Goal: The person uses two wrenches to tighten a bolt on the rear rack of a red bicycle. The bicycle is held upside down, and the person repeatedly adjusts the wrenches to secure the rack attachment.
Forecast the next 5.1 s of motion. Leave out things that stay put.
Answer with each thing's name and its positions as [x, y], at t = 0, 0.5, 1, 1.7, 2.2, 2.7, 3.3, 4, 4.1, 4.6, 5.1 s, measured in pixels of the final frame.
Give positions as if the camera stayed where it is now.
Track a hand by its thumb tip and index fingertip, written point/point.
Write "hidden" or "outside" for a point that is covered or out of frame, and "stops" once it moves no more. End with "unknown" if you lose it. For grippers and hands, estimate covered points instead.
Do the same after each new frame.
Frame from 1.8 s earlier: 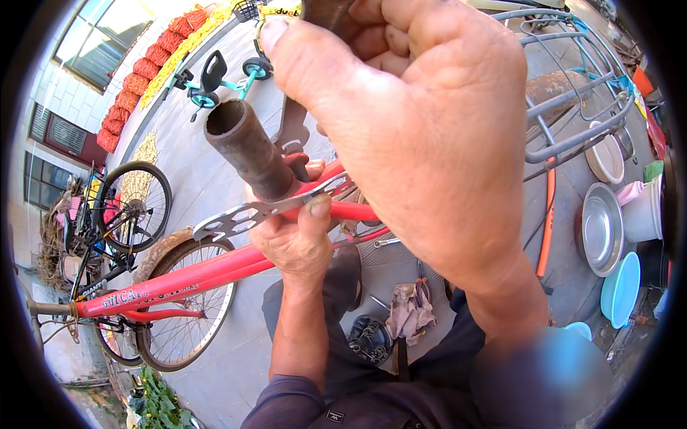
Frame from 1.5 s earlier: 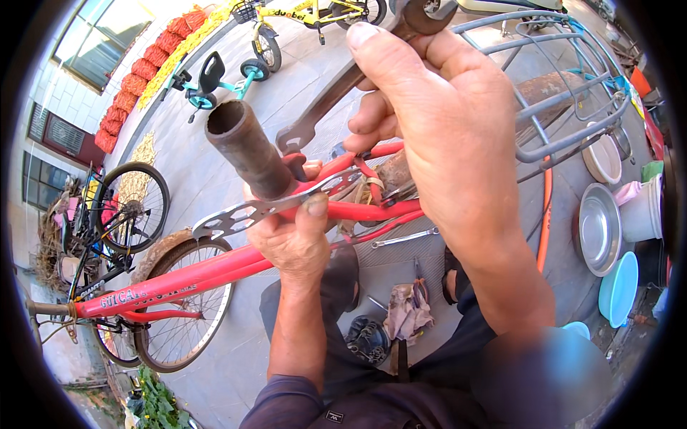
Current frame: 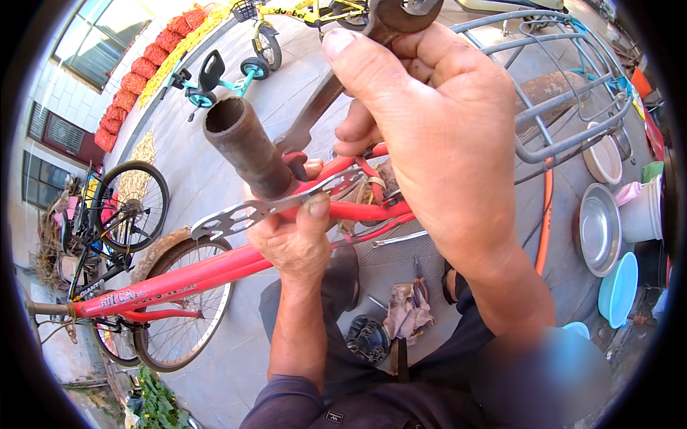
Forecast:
dark rusty open-end wrench: [332, 86] [390, 69] [335, 80] [323, 84] [379, 81] hidden hidden hidden [337, 71] [387, 51] [299, 105]
right hand: [346, 40]/[352, 60] [422, 32]/[406, 56] [370, 41]/[363, 54] [337, 33]/[345, 60] [415, 46]/[398, 70] unknown

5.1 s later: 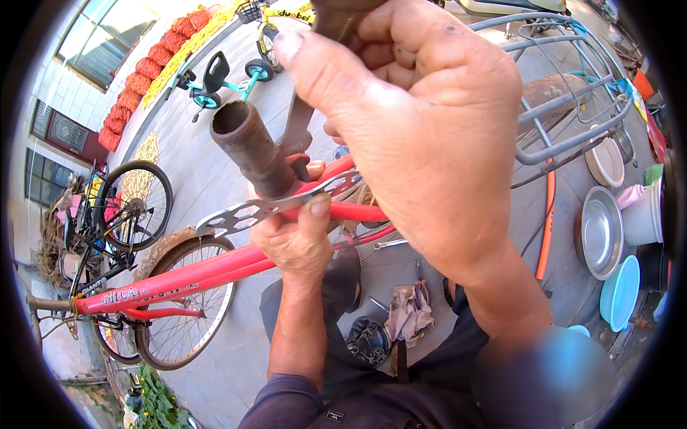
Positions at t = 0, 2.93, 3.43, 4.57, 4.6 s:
dark rusty open-end wrench: [301, 109] [359, 72] [330, 83] [357, 78] [358, 75]
flat silver multi-hole wrench: [275, 206] [280, 205] [331, 195] [287, 213] [284, 214]
dark hex-head clamp bolt: [292, 150] [298, 151] hidden [308, 153] [306, 153]
left hand: [326, 191]/[285, 164] [324, 194]/[283, 162] [359, 193]/[321, 165] [341, 196]/[296, 167] [340, 197]/[294, 167]
right hand: [345, 34]/[353, 41] [391, 1]/[388, 22] [329, 34]/[345, 37] [379, 34]/[382, 62] [380, 33]/[384, 61]

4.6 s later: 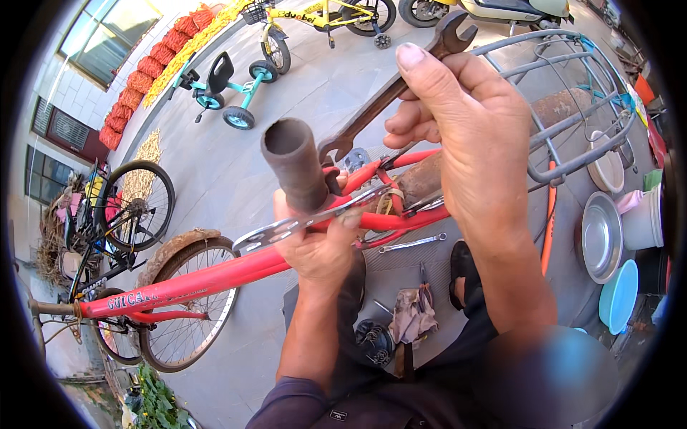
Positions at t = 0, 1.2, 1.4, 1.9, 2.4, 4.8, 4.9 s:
dark rusty open-end wrench: [391, 91] [344, 71] [344, 60] [387, 94] [383, 93] [371, 85] [383, 86]
flat silver multi-hole wrench: [306, 221] [294, 226] [294, 228] [297, 224] stops
dark hex-head clamp bolt: [326, 161] [311, 162] [308, 162] [318, 161] [323, 161] [317, 162] [317, 162]
left hand: [362, 206]/[316, 175] [349, 212]/[305, 181] [347, 207]/[302, 181] [350, 212]/[304, 178] [349, 210]/[301, 179] [349, 211]/[307, 179] [348, 214]/[312, 176]
right hand: [416, 52]/[414, 78] [346, 89]/[401, 91] [352, 83]/[394, 84] [419, 55]/[406, 72] [426, 29]/[405, 52] [400, 53]/[397, 75] [403, 48]/[397, 72]

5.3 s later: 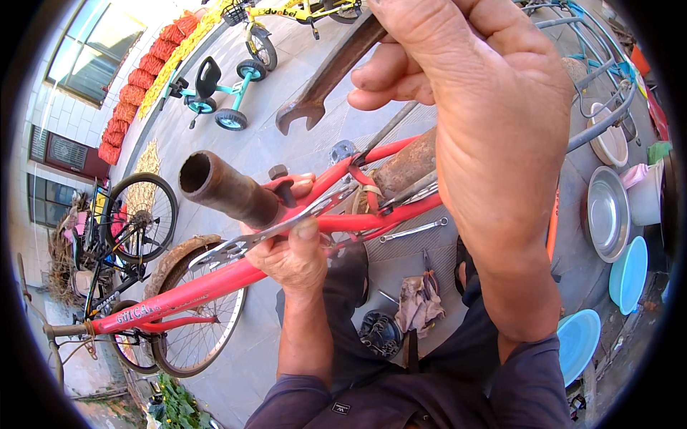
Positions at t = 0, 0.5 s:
dark rusty open-end wrench: [362, 41] [290, 36]
right hand: [398, 31]/[385, 59] [365, 68]/[361, 88]

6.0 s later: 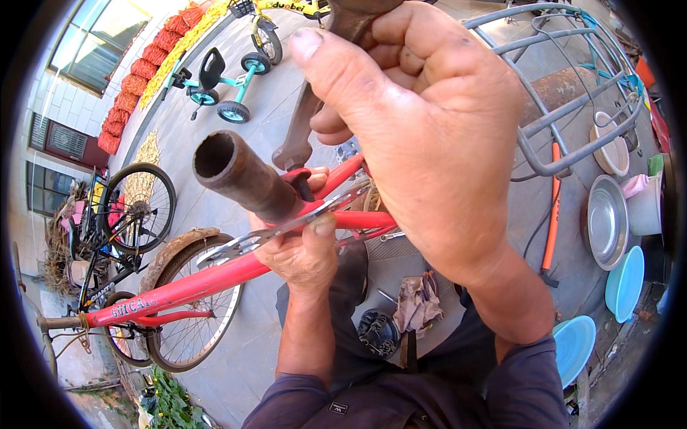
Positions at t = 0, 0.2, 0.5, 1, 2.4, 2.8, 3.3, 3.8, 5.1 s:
dark rusty open-end wrench: hidden hidden [359, 86] [346, 77] [376, 56] [341, 69] [394, 31] [346, 21] [349, 88]
flat silver multi-hole wrench: [279, 230] [276, 230] [279, 227] [278, 227] [279, 226] [282, 228] [342, 223] [371, 254] [380, 250]
left hand: [331, 210]/[292, 180] [329, 215]/[288, 180] [325, 215]/[297, 175] [322, 219]/[286, 173] [324, 210]/[286, 176] [339, 209]/[289, 175] [375, 202]/[322, 180] [384, 211]/[322, 181] [387, 214]/[324, 179]

